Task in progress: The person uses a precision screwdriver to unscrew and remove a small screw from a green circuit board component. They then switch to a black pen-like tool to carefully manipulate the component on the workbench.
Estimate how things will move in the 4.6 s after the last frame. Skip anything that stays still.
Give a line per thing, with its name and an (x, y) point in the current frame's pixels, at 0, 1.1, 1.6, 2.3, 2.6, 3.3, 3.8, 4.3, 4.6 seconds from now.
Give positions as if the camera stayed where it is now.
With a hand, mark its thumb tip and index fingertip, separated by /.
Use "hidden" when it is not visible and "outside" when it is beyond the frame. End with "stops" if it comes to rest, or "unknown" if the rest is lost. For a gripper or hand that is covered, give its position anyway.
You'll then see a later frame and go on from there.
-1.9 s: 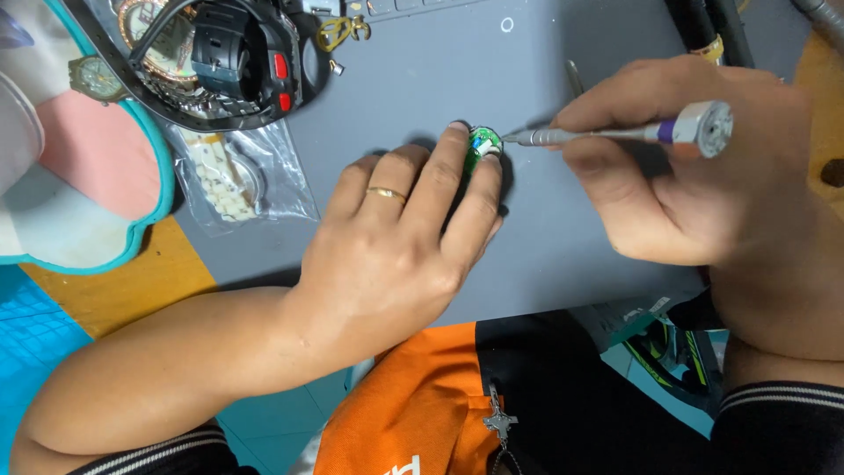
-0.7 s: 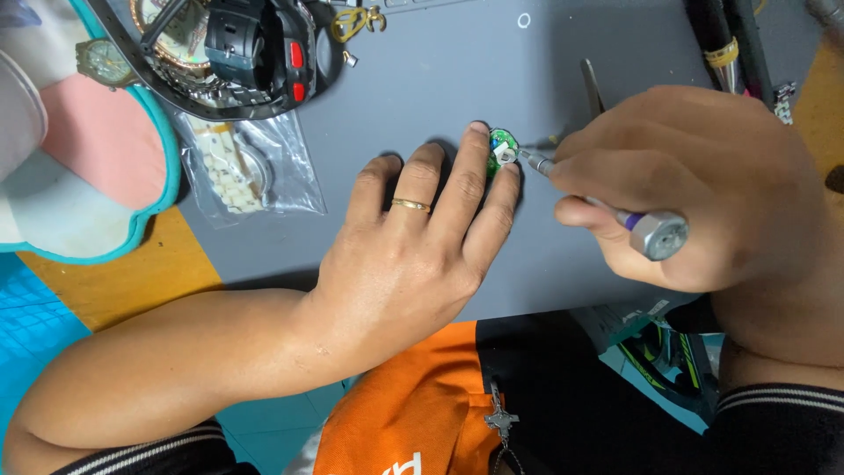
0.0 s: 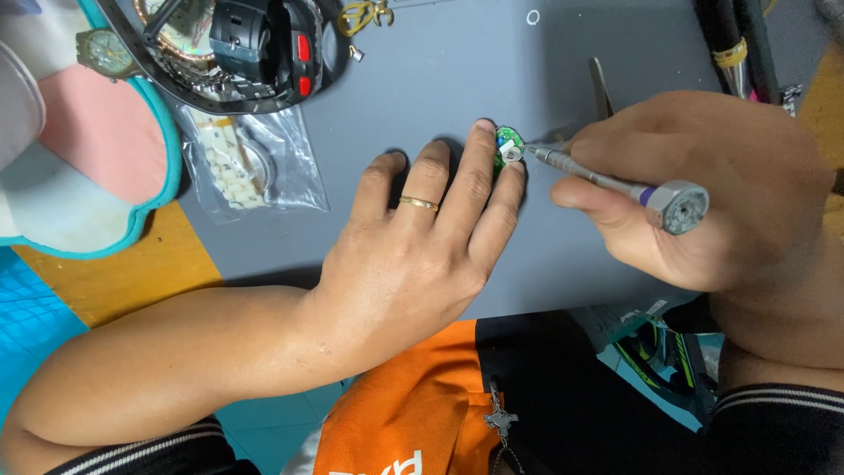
silver precision screwdriver with purple band: (617, 185) (600, 197) (601, 212) (611, 182) (602, 200) (608, 211) (604, 208) (604, 214) (605, 207)
right hand: (557, 185)/(581, 157) (525, 165)/(634, 196) (533, 186)/(549, 175) (536, 179)/(538, 160) (514, 201)/(557, 167) (540, 191)/(548, 178) (519, 204)/(547, 170) (532, 208)/(560, 171) (523, 196)/(572, 169)

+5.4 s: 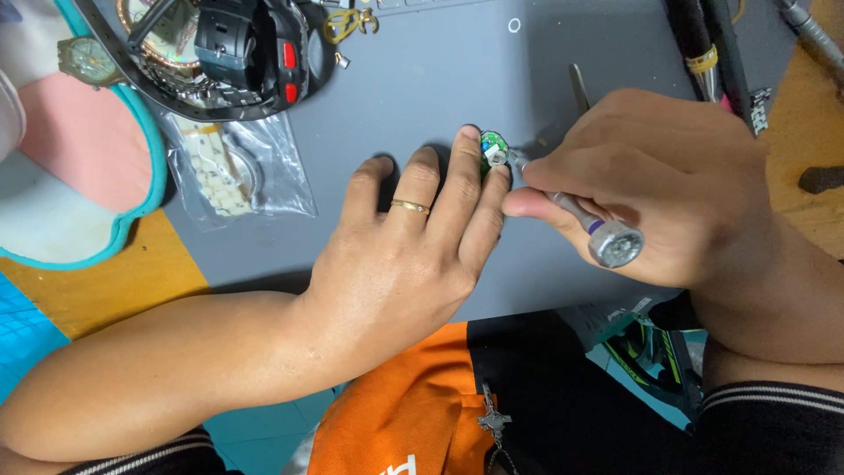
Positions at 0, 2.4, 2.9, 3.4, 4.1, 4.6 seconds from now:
silver precision screwdriver with purple band: (578, 211) hidden hidden outside (670, 104) (662, 92)
left hand: (478, 210)/(496, 160) (449, 237)/(479, 183) (453, 235)/(479, 174) (513, 250)/(457, 118) (411, 31)/(491, 41) (429, 38)/(498, 53)

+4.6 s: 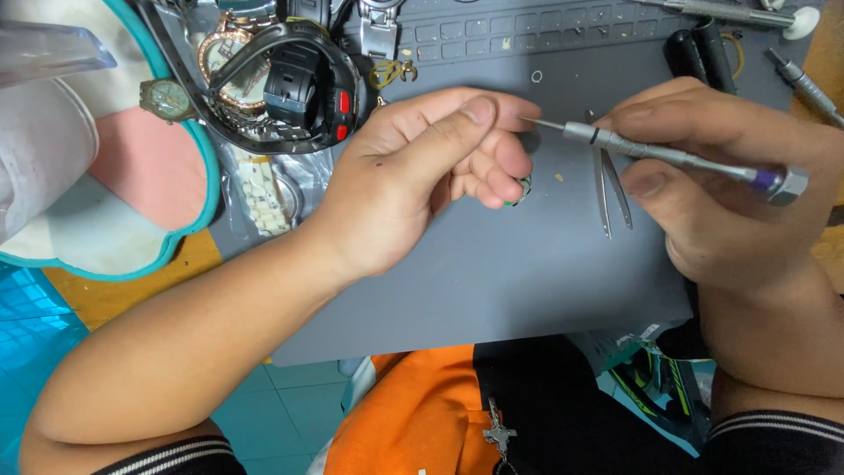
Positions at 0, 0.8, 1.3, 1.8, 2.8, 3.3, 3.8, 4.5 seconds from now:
silver precision screwdriver with purple band: (673, 154) (669, 158) (689, 161) (714, 190) (711, 223) (690, 223) (679, 214) (680, 223)
left hand: (479, 108)/(532, 116) (499, 120)/(538, 122) (496, 123)/(516, 132) (513, 148)/(537, 145) (525, 155)/(552, 151) stops
right hand: (626, 161)/(626, 120) (621, 166)/(626, 122) (644, 174)/(658, 136) (681, 204)/(667, 163) (669, 226)/(750, 241) (641, 224)/(647, 192) (618, 217)/(648, 176) (624, 214)/(646, 183)

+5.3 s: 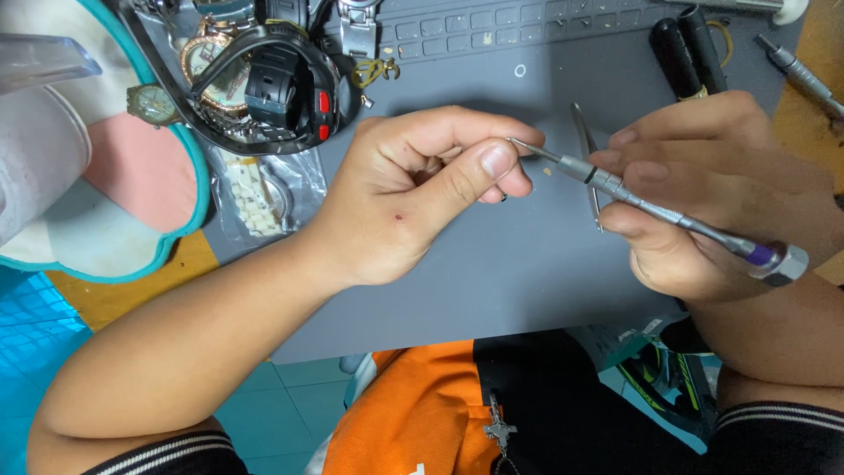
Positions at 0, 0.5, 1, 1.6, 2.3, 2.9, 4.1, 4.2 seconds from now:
silver precision screwdriver with purple band: (659, 211) (662, 211) (659, 206) (605, 207) (567, 206) (575, 205) (554, 158) (558, 158)
left hand: (505, 157)/(537, 143) (506, 159)/(537, 143) (496, 147)/(534, 141) (370, 51)/(522, 46) (397, 70)/(533, 67) (405, 82)/(536, 49) (318, 154)/(337, 67) (362, 143)/(379, 64)
right hand: (606, 213)/(628, 174) (605, 213)/(629, 176) (613, 201)/(674, 211) (548, 210)/(563, 175) (517, 197)/(526, 174) (529, 197)/(537, 166) (511, 143)/(520, 128) (513, 143)/(521, 126)

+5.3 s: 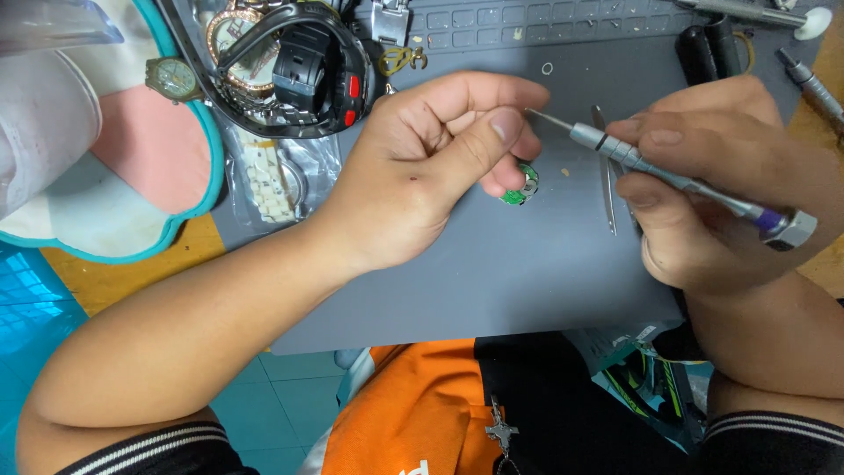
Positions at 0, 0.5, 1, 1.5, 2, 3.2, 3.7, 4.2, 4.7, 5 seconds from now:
silver precision screwdriver with purple band: (675, 179) (673, 180) (678, 178) (688, 189) (689, 192) (684, 189) (673, 191) (747, 149) (742, 138) (733, 143)
left hand: (510, 122)/(548, 100) (513, 119)/(542, 109) (516, 115)/(545, 110) (516, 120)/(552, 115) (520, 121)/(550, 116) (525, 125)/(560, 120) (530, 140)/(559, 150) (471, 226)/(518, 177) (510, 196)/(567, 133) (539, 207)/(544, 138)
right hand: (623, 177)/(643, 144) (621, 177)/(644, 146) (621, 175)/(643, 148) (633, 183)/(658, 159) (626, 189)/(655, 161) (620, 186)/(652, 157) (610, 187)/(645, 158) (696, 163)/(738, 124) (715, 157)/(747, 112) (701, 160)/(736, 116)

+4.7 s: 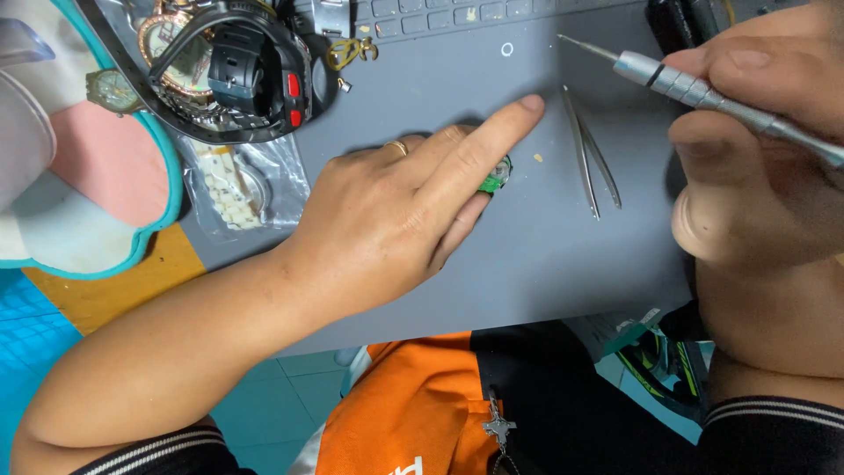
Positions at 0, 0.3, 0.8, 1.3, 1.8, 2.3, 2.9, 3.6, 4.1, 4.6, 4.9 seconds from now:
silver precision screwdriver with purple band: (719, 103) (710, 109) (685, 179) (640, 221) (620, 237) (639, 228) (605, 230) (586, 228) stops
small round green circuit board: (494, 174) (494, 165) (501, 163) (506, 163) (505, 165) (504, 156) (488, 144) stops
left hand: (476, 184)/(523, 111) (506, 194)/(505, 119) (500, 164)/(501, 141) (503, 163)/(503, 144) (502, 162)/(502, 147) (498, 156)/(496, 134) (488, 157)/(480, 127) (491, 152)/(483, 128) (488, 148)/(481, 125) stops
right hand: (690, 127)/(722, 72) (676, 131)/(712, 79) (651, 188)/(687, 151) (572, 207)/(589, 174) (566, 217)/(574, 198) (588, 226)/(600, 190) (562, 208)/(569, 193) (556, 211)/(559, 198) (546, 208)/(551, 197) stops

